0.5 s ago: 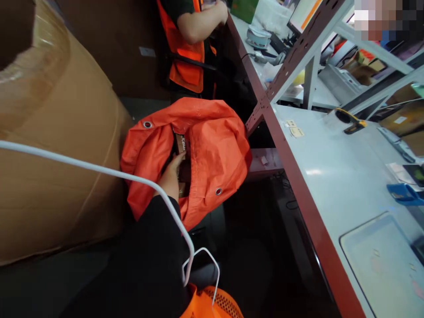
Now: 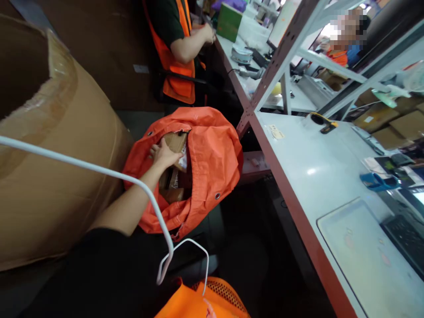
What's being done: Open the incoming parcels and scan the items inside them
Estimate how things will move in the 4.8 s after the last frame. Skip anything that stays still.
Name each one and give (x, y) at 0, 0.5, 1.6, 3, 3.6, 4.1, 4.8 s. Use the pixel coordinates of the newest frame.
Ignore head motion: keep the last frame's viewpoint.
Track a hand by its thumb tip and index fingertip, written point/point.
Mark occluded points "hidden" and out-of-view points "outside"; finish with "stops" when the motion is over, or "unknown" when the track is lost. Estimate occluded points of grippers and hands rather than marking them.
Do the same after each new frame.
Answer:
brown cardboard parcel with white label: (174, 148) outside outside outside outside outside outside
left hand: (186, 148)/(175, 143) (380, 267)/(379, 157) outside (408, 308)/(391, 266) outside/(408, 271) outside/(396, 276) outside

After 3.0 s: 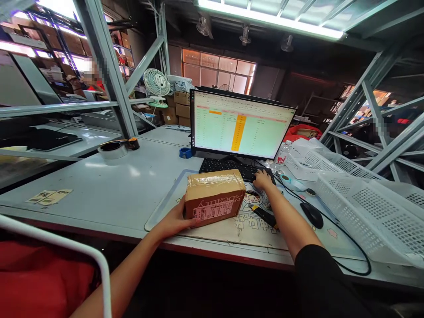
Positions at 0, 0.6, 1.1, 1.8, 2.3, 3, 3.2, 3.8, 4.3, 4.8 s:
brown cardboard parcel with white label: (215, 196) (214, 201) (213, 202) (200, 191) (213, 204) (206, 206) (202, 205) (203, 203) (207, 205) (210, 201)
black and yellow utility knife: (264, 216) (269, 212) (265, 213) (277, 220) (250, 212) (250, 201) (229, 194) (263, 212) (267, 218) (267, 218)
left hand: (200, 219)/(198, 200) (201, 222)/(199, 196) (202, 223)/(200, 204) (194, 210)/(194, 176) (205, 220)/(210, 189) (190, 227)/(186, 188) (188, 225)/(183, 187) (181, 225)/(183, 198) (205, 206)/(203, 195) (207, 211)/(203, 202)
right hand: (247, 180)/(250, 174) (261, 195)/(254, 194) (253, 191)/(244, 188) (266, 206)/(264, 187) (238, 200)/(234, 181) (241, 204)/(224, 189) (222, 199)/(202, 186) (264, 215)/(253, 205) (220, 187)/(218, 175) (211, 165)/(215, 168)

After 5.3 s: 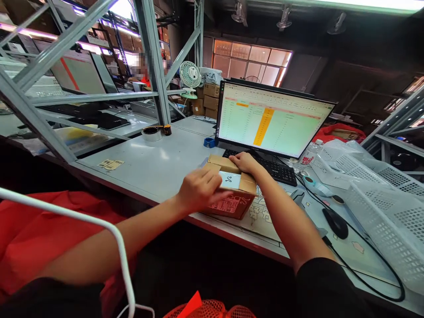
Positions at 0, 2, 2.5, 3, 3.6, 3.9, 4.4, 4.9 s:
white product box: (229, 180) hidden hidden (253, 184) (246, 175) (254, 177) (219, 172) (218, 174)
grey barcode scanner: (303, 208) (303, 208) (303, 208) (303, 208) (302, 205) (295, 219) (298, 200) hidden

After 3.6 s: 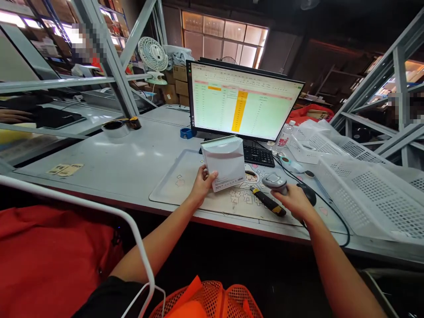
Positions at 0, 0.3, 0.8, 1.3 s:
white product box: (224, 163) (232, 164) (197, 163) (197, 165)
grey barcode scanner: (277, 184) (269, 197) (275, 180) hidden
left hand: (218, 170)/(210, 166) (225, 171)/(218, 166) (190, 174)/(181, 166) (196, 184)/(183, 173)
right hand: (271, 191)/(274, 192) (266, 208)/(269, 205) (272, 185)/(279, 182) (254, 163)/(253, 157)

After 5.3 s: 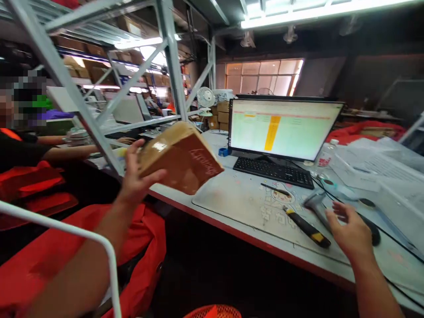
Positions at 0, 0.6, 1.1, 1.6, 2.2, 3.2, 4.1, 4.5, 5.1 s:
brown cardboard parcel with blue-white label: (180, 159) (267, 219) (262, 228) (257, 216) (234, 193) stops
grey barcode scanner: (318, 208) (317, 203) hidden hidden (314, 197) (319, 213) stops
black and yellow utility knife: (306, 227) (306, 227) (306, 227) (306, 227) (306, 227) (306, 227) (286, 199) (288, 200) (290, 214)
left hand: (163, 172)/(139, 140) (271, 272)/(295, 284) (264, 281)/(286, 299) (257, 257)/(272, 255) (264, 201)/(273, 181) (260, 181)/(261, 167) (220, 202)/(220, 187) unknown

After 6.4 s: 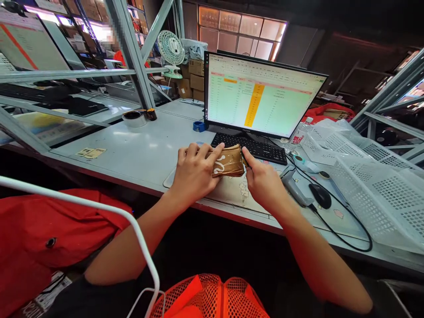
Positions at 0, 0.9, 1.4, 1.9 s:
brown cardboard parcel with blue-white label: (220, 162) (216, 172) (207, 173) (203, 172)
black and yellow utility knife: (248, 168) (230, 160) (206, 154) (259, 171)
left hand: (220, 171)/(224, 145) (201, 177)/(196, 144) (182, 180)/(183, 159) (185, 175)/(178, 146)
right hand: (249, 171)/(243, 149) (239, 159)/(224, 147) (218, 161)/(205, 157) (267, 175)/(260, 167)

